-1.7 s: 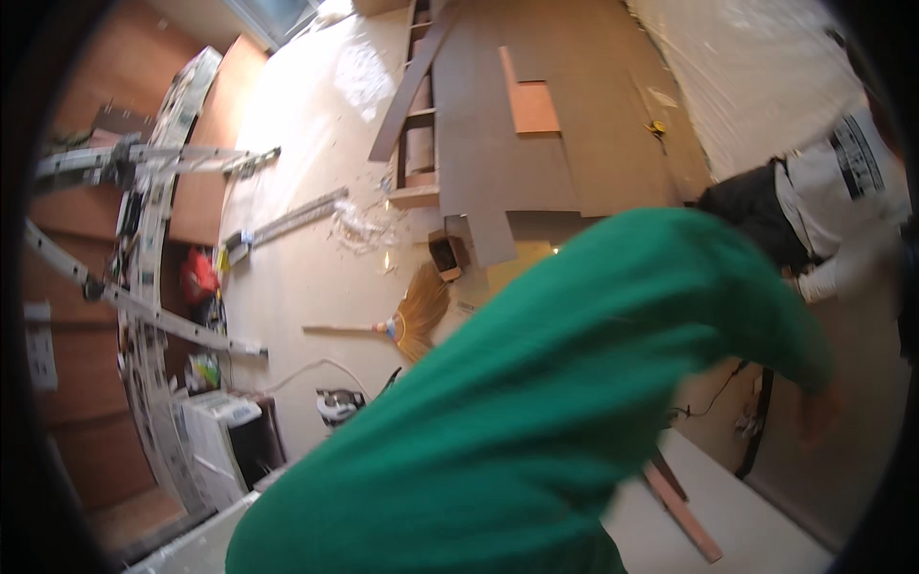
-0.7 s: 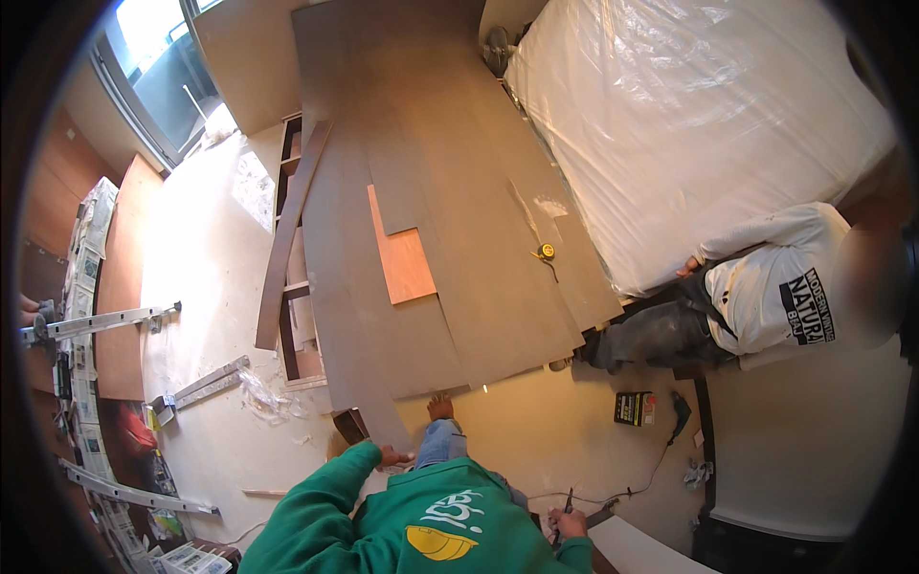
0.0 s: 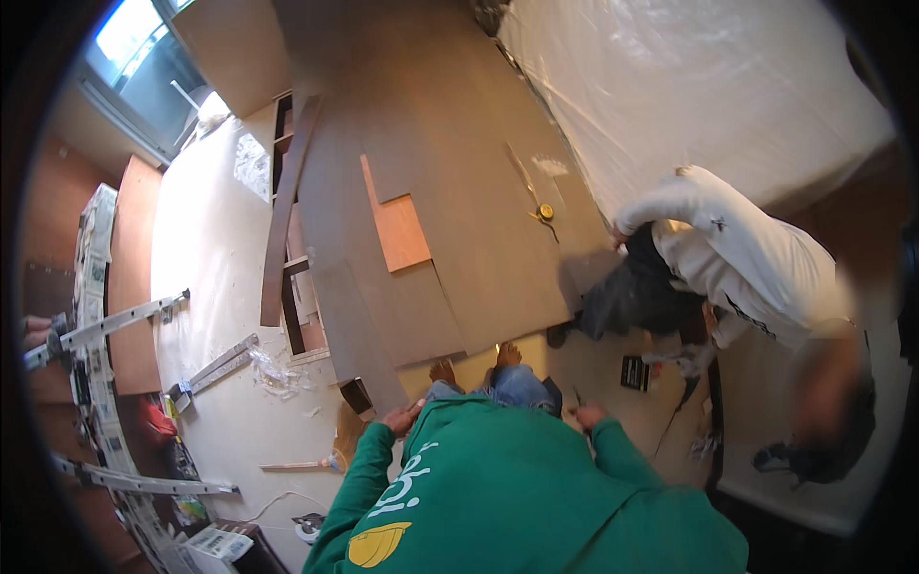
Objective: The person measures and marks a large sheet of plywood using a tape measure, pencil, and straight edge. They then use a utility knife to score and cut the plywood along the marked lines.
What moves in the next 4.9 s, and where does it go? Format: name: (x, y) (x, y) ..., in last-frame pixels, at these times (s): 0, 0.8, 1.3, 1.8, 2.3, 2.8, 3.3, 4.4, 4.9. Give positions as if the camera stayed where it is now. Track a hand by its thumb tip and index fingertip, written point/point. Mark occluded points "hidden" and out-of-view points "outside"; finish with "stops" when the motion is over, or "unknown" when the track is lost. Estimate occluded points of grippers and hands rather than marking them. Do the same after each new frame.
utility knife: (580, 405) (557, 422) (542, 393) (549, 370) (563, 386) (556, 385) hidden (535, 370) (501, 352)
left hand: (422, 402)/(417, 402) (377, 421)/(374, 426) (385, 408)/(382, 410) (402, 445)/(401, 450) (419, 422)/(420, 428) (405, 423)/(417, 441) (398, 426)/(412, 447) (368, 452)/(367, 455) (393, 503)/(390, 498)
right hand: (569, 410)/(577, 415) (547, 425)/(546, 428) (534, 392)/(534, 397) (540, 372)/(541, 375) (554, 386)/(551, 390) (550, 394)/(546, 393) (552, 406)/(552, 400) (524, 364)/(525, 377) (499, 345)/(500, 356)

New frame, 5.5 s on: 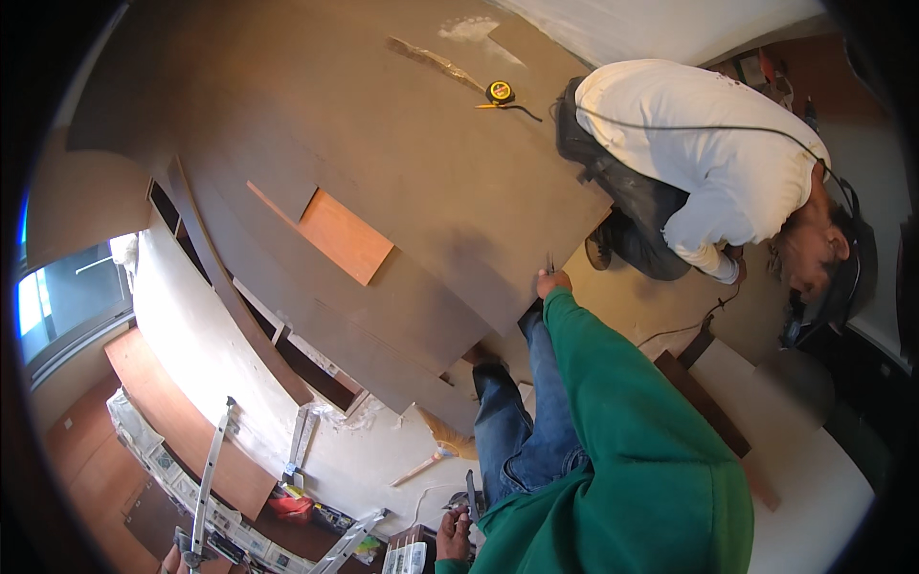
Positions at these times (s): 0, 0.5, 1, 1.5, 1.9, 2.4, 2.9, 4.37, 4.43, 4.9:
utility knife: (550, 270) (552, 300) (603, 322) (617, 340) (613, 376) (609, 399) (626, 457) hidden hidden hidden
large notched brown sheet: (391, 151) (344, 200) (390, 202) (436, 227) (424, 263) (415, 272) (355, 312) (370, 279) (361, 284) (378, 282)
left hand: (466, 517)/(465, 511) (463, 515)/(463, 508) (461, 511)/(460, 506) (464, 498)/(459, 491) (453, 450)/(443, 444) (444, 359)/(440, 356) (415, 318)/(401, 307) (384, 243)/(368, 248) (383, 244)/(368, 248) (378, 262)/(367, 266)
right hand: (539, 269)/(552, 280) (541, 302)/(551, 318) (595, 325)/(602, 335) (609, 345)/(617, 351) (613, 353)/(609, 363) (607, 374)/(612, 372) (644, 420)/(648, 401) (643, 481)/(667, 457) (636, 476)/(659, 451) (668, 480)/(682, 451)

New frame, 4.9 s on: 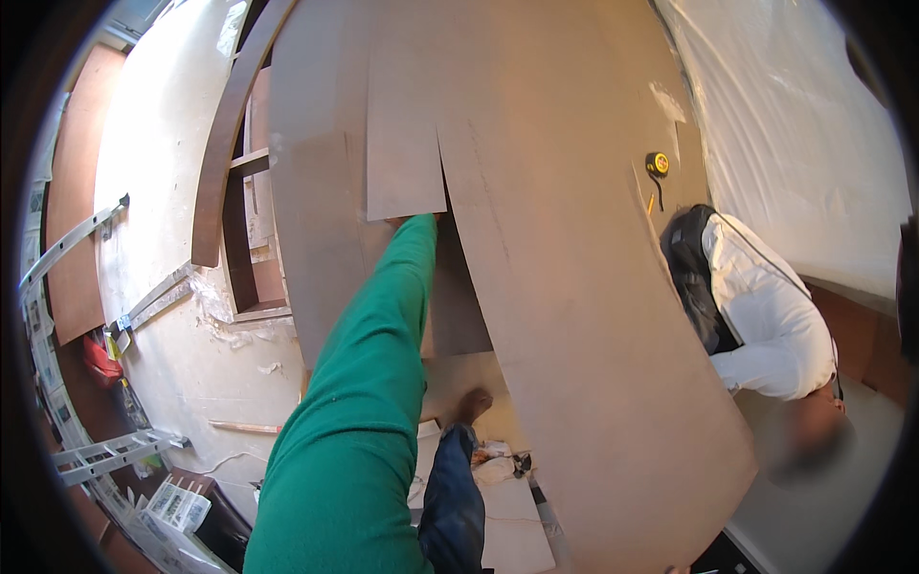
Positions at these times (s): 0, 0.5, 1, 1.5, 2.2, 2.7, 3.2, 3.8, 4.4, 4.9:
utility knife: hidden hidden hidden hidden (598, 558) (579, 559) (555, 548) (539, 544) (526, 542) (517, 529)
large notched brown sheet: (546, 194) (551, 230) (543, 217) (548, 216) (555, 240) (550, 245) (545, 261) (539, 288) (528, 306) (527, 305)
orange plywood piece: (445, 169) (445, 169) (384, 166) (381, 148) (396, 234) (409, 291) (375, 293) stops
left hand: (427, 188)/(408, 182) (365, 211)/(348, 199) (410, 198)/(383, 195) (401, 177)/(370, 170) (422, 202)/(424, 205) (421, 327)/(396, 325) (409, 251)/(383, 253) (406, 285)/(388, 289) (392, 302)/(377, 304) (385, 307)/(380, 319)
right hand: (668, 571)/(666, 550) outside/(683, 566) (663, 561)/(662, 541) (656, 555)/(652, 537) (593, 544)/(608, 530) (581, 545)/(584, 538) (562, 526)/(568, 519) (545, 519)/(550, 518) (540, 518)/(537, 522) (537, 511)/(534, 511)

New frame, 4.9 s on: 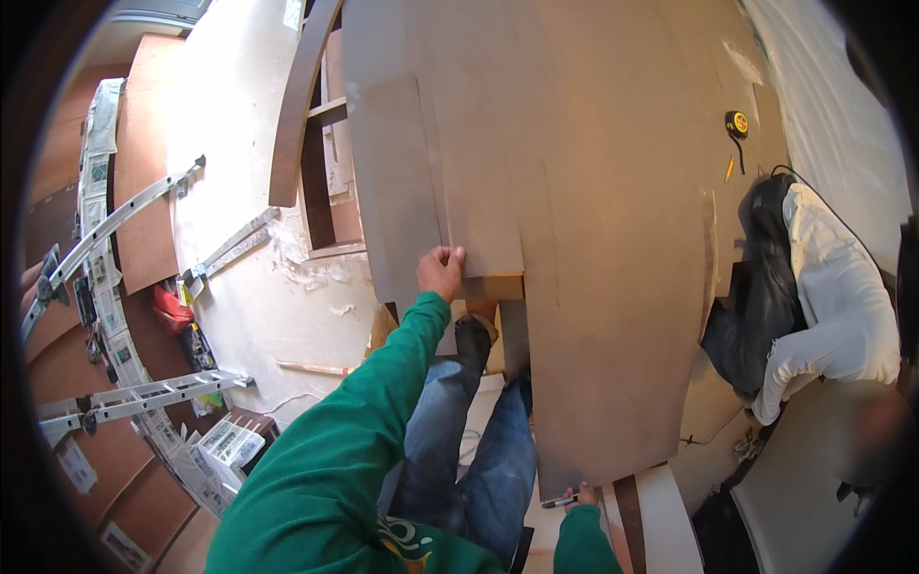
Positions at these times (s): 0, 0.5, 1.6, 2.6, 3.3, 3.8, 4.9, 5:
utility knife: (561, 499) (563, 488) (635, 183) (618, 179) (618, 184) (623, 190) stops
large notched brown sheet: (603, 255) (606, 236) (582, 140) stops
short yellow pencil: (729, 168) (729, 168) (729, 168) (729, 168) (729, 168) (729, 168) (758, 136) (756, 134)
left hand: (460, 248)/(455, 260) (474, 265)/(449, 250) (429, 322)/(423, 311) (449, 407)/(439, 396) (440, 404)/(434, 398) (387, 417)/(384, 417) (414, 409)/(413, 405) (414, 413)/(412, 409)
right hand: (586, 483)/(582, 483) (581, 476)/(579, 475) (627, 201)/(661, 178) (587, 224)/(637, 183) (587, 223)/(638, 188) (706, 208)/(731, 207) (753, 136)/(758, 137) (742, 135)/(761, 131)

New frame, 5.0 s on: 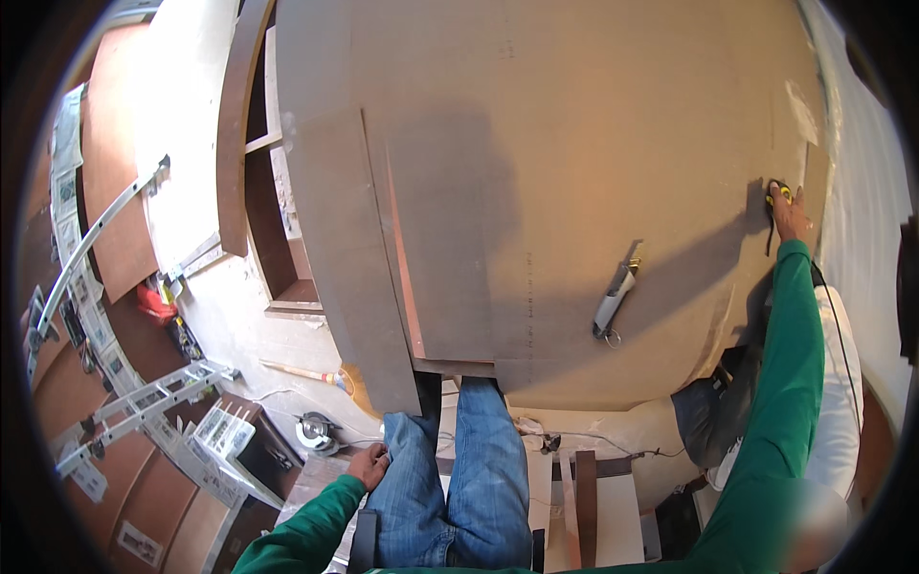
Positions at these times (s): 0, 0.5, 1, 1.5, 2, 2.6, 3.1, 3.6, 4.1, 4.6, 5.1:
yellow and black tape measure: (777, 194) (790, 209) (384, 485) (333, 485) (357, 478) (338, 500) (338, 526) (189, 347) (294, 99) (323, 148) (437, 264)
short yellow pencil: (794, 197) (801, 221) (352, 445) hidden hidden hidden hidden hidden (488, 287) hidden hidden
left hand: (387, 458)/(385, 450) (380, 441)/(379, 430) (361, 447)/(419, 419) (341, 493)/(365, 442) (370, 511)/(364, 437) (353, 553)/(320, 537) (345, 569)/(343, 527) (245, 336)/(251, 307) (308, 95)/(313, 94) (337, 159)/(344, 157) (446, 282)/(445, 272)
right hand: (777, 189)/(799, 188) (785, 197)/(790, 202) (388, 503)/(381, 461) (346, 508)/(337, 464) (384, 509)/(377, 450) (345, 516)/(344, 511) (346, 542)/(343, 524) (508, 375)/(496, 378) (493, 267)/(497, 268) (448, 371)/(451, 359) (468, 355)/(474, 352)

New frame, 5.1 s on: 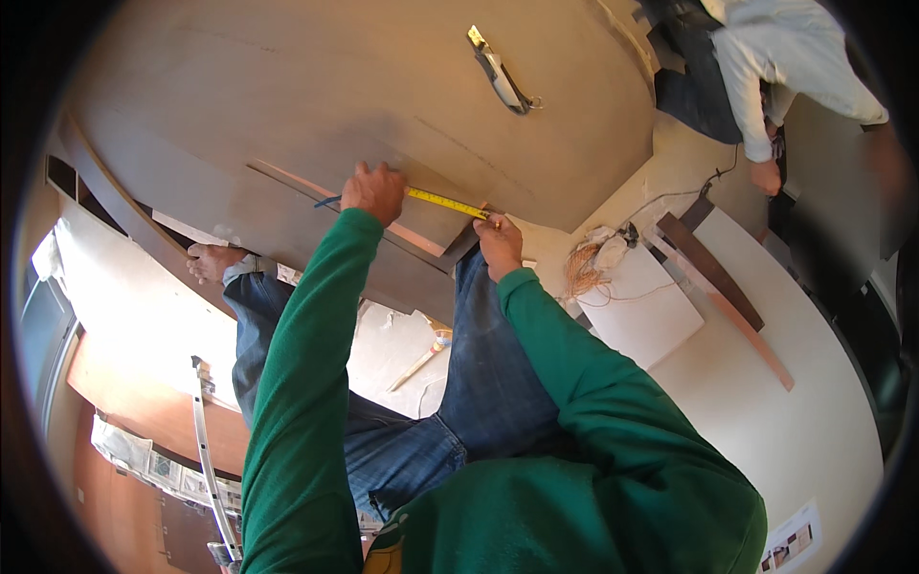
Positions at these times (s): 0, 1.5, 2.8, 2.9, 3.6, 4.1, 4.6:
yellow and black tape measure: (388, 189) (375, 185) (192, 264) (193, 267) (197, 256) (310, 245) (344, 236)
narrow brown laminate strip: (388, 273) (388, 273) (341, 240) (339, 245) (315, 178) (375, 135) (359, 163)
left hand: (400, 191)/(395, 188) (391, 187)/(388, 182) (153, 274)/(164, 255) (158, 276)/(168, 256) (163, 251)/(172, 236) (318, 243)/(294, 235) (347, 236)/(332, 229)
right hand: (476, 222)/(481, 217) (465, 223)/(471, 229) (429, 297)/(453, 279) (430, 310)/(444, 291) (413, 179)/(410, 164) (456, 148)/(457, 139) (436, 166)/(444, 159)

